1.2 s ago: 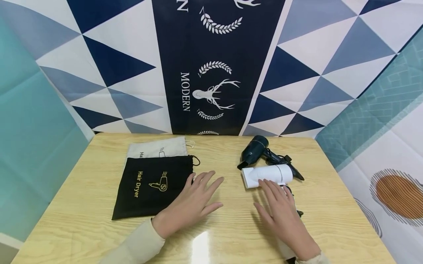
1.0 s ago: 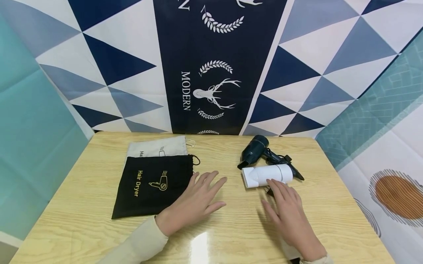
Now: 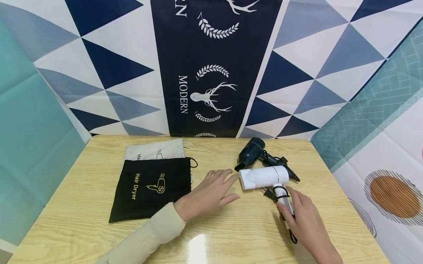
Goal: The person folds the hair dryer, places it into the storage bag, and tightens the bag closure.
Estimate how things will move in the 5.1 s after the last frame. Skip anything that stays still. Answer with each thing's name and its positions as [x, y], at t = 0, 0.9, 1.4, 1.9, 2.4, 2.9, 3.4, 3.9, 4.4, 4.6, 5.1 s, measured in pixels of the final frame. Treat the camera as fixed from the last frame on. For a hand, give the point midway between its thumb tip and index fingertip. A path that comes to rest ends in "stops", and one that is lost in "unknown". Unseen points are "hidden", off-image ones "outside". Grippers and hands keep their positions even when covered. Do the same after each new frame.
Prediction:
white hair dryer: [271, 177] [269, 179] [267, 184] [266, 186] [263, 183] [261, 173] [255, 172] [242, 173] [228, 172] [223, 172] [213, 171]
left hand: [246, 185] [259, 184] [255, 187] [253, 189] [252, 189] [253, 175] [251, 169] [245, 170] [233, 170] [227, 168] [217, 168]
right hand: [289, 194] [290, 203] [289, 210] [286, 214] [288, 207] [288, 197] [281, 195] [272, 192] [259, 188] [254, 186] [245, 178]

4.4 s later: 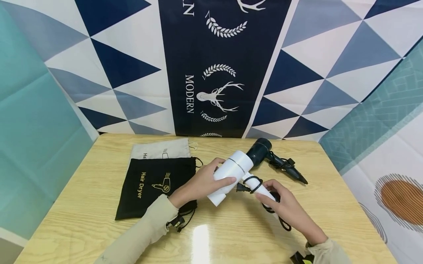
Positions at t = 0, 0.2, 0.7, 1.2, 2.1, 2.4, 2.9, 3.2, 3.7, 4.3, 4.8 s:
white hair dryer: [234, 173] [229, 173] [218, 172] [219, 170] [220, 172] [222, 171] [222, 170] [222, 170] [224, 174] [224, 176] [221, 181]
left hand: [239, 171] [233, 169] [223, 168] [221, 166] [223, 169] [224, 166] [224, 163] [225, 164] [227, 165] stops
right hand: [265, 190] [260, 188] [251, 179] [247, 176] [246, 179] [249, 176] [249, 174] [250, 174] [252, 171] [253, 171] [248, 175]

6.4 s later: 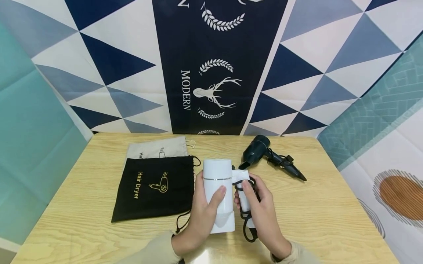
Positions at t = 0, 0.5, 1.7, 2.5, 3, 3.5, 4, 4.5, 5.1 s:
white hair dryer: [223, 194] [224, 196] [213, 198] [216, 194] [220, 191] [226, 192] [230, 192] stops
left hand: [227, 177] [228, 179] [215, 179] [217, 176] [221, 175] [216, 174] [212, 173] [204, 181] [199, 179]
right hand: [249, 178] [250, 178] [240, 201] [241, 202] [245, 198] [253, 198] [256, 198] stops

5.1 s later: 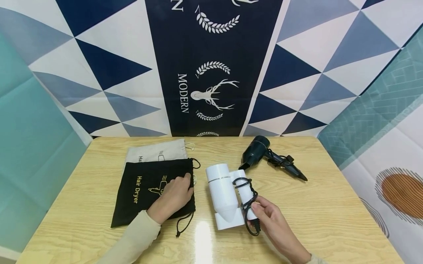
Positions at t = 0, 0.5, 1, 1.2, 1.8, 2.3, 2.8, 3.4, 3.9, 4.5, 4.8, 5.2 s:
white hair dryer: [229, 197] [226, 199] [225, 202] [224, 202] [222, 206] [218, 209] [214, 206] [203, 203] [195, 202] stops
left hand: [198, 182] [192, 188] [185, 175] [184, 175] [175, 174] [176, 175] [179, 174] [181, 175] [182, 178] [187, 179] [190, 180] [193, 181]
right hand: [255, 203] [252, 204] [251, 208] [251, 208] [248, 209] [245, 209] [240, 204] [228, 197] [218, 194] [212, 192] [208, 193] [206, 190]

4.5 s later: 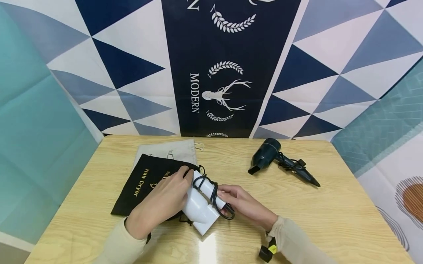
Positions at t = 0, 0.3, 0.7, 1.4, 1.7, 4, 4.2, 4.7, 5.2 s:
white hair dryer: [202, 202] [201, 203] [202, 205] [210, 211] [215, 207] hidden hidden hidden hidden
black drawstring storage bag: [157, 187] [159, 186] [162, 186] [171, 189] [172, 186] [187, 196] [187, 202] [185, 209] [186, 208]
left hand: [197, 180] [200, 181] [203, 182] [218, 193] [223, 196] [237, 216] [235, 213] [255, 247] [243, 242]

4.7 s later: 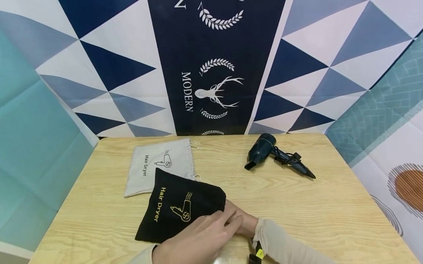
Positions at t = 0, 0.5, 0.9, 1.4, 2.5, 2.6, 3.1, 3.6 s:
left hand: [251, 241] [240, 236] [235, 247] [235, 254] [238, 246] [238, 248] [240, 260] outside
right hand: [215, 198] [216, 193] [230, 194] [231, 182] [238, 188] [237, 188] [234, 185] [234, 180]

